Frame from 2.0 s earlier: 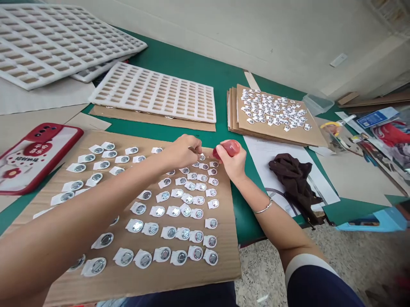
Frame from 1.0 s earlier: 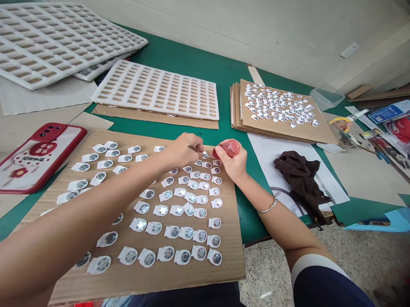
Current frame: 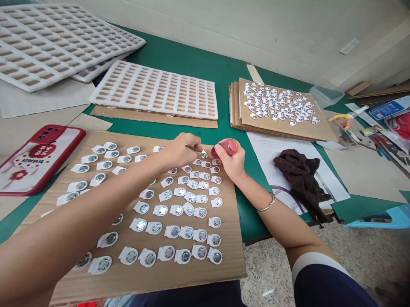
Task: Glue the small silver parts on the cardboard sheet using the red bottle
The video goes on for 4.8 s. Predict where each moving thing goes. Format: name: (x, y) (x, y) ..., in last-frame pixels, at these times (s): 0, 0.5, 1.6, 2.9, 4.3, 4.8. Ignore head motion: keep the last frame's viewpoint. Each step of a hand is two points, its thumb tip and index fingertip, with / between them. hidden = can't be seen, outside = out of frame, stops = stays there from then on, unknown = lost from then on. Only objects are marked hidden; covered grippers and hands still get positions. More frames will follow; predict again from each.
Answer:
red glue bottle: (226, 148) (226, 148) (224, 149) (220, 131) stops
right hand: (217, 147)/(220, 147) (217, 147)/(220, 147) (215, 148)/(217, 147) (237, 140)/(237, 132) (323, 217)/(323, 216) (340, 183)/(332, 176)

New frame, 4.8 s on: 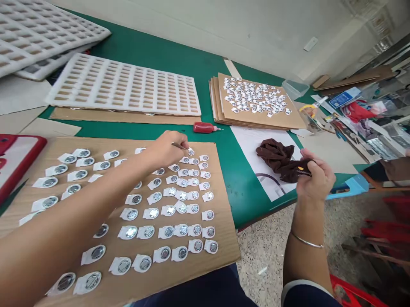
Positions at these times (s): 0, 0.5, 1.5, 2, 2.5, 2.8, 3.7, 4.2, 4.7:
dark brown cloth: (281, 159) (241, 161) (237, 163) (236, 161) (234, 164) (234, 163) stops
right hand: (309, 164)/(304, 160) (203, 151)/(199, 154) (207, 146)/(204, 149) (198, 157)/(192, 157) (205, 148)/(199, 149) (212, 142)/(204, 146) (197, 157)/(196, 158) (196, 156)/(196, 158) (199, 152)/(198, 153)

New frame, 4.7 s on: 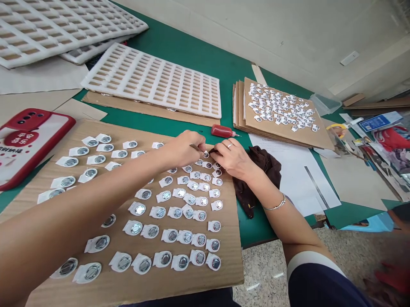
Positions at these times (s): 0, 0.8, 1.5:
right hand: (216, 156)/(213, 156) (211, 159)/(212, 160) (261, 135)/(255, 138)

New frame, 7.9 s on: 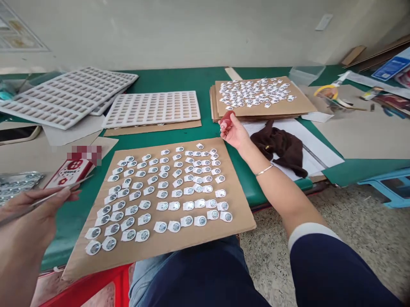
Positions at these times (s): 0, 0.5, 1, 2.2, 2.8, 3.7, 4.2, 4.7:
red glue bottle: (227, 121) (207, 113) (205, 117) (196, 127) (195, 131) stops
metal tweezers: hidden (177, 154) (181, 155) (193, 157) stops
right hand: (232, 114)/(224, 122) (204, 101)/(204, 110) (199, 109)/(203, 119) (187, 126)/(196, 133) (185, 133)/(194, 136) stops

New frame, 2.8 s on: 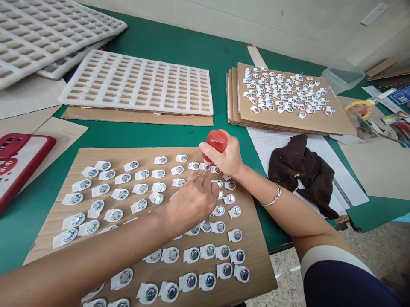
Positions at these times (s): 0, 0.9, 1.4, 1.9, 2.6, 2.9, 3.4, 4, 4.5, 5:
metal tweezers: (204, 179) (203, 178) (204, 179) (204, 179) (204, 179) (204, 179) (204, 179) (205, 179) (194, 179) (192, 176)
left hand: (206, 190)/(207, 191) (206, 190)/(208, 192) (206, 189)/(207, 193) (206, 189)/(208, 192) (205, 189)/(207, 193) (205, 189)/(207, 193) (205, 188)/(207, 192) (202, 188)/(207, 193) (202, 175)/(202, 183) (199, 173)/(203, 179)
right hand: (200, 146)/(212, 150) (200, 145)/(210, 151) (200, 145)/(210, 151) (201, 144)/(211, 150) (202, 144)/(211, 151) (202, 142)/(212, 149) (204, 142)/(212, 149) (206, 141)/(213, 146) stops

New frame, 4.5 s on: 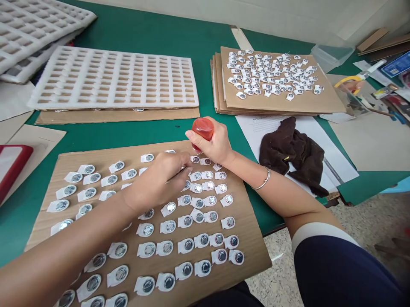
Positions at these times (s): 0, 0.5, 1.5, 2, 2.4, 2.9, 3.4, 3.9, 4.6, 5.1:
red glue bottle: (202, 132) (201, 133) (248, 137) (241, 128) (230, 135) (220, 143) (219, 144) (218, 143) (216, 146) (216, 147)
metal tweezers: (178, 174) (177, 171) (169, 155) (174, 158) (174, 158) stops
left hand: (187, 169)/(187, 176) (184, 167)/(188, 173) (184, 157)/(181, 160) (188, 162)/(186, 164) stops
right hand: (187, 133)/(196, 133) (186, 136)/(196, 136) (248, 128)/(245, 122) (232, 120)/(231, 124) (222, 128)/(223, 133) (207, 142)/(213, 141) (206, 142)/(212, 142) (204, 143)/(211, 143) (202, 148)/(209, 146) (202, 148)/(209, 146)

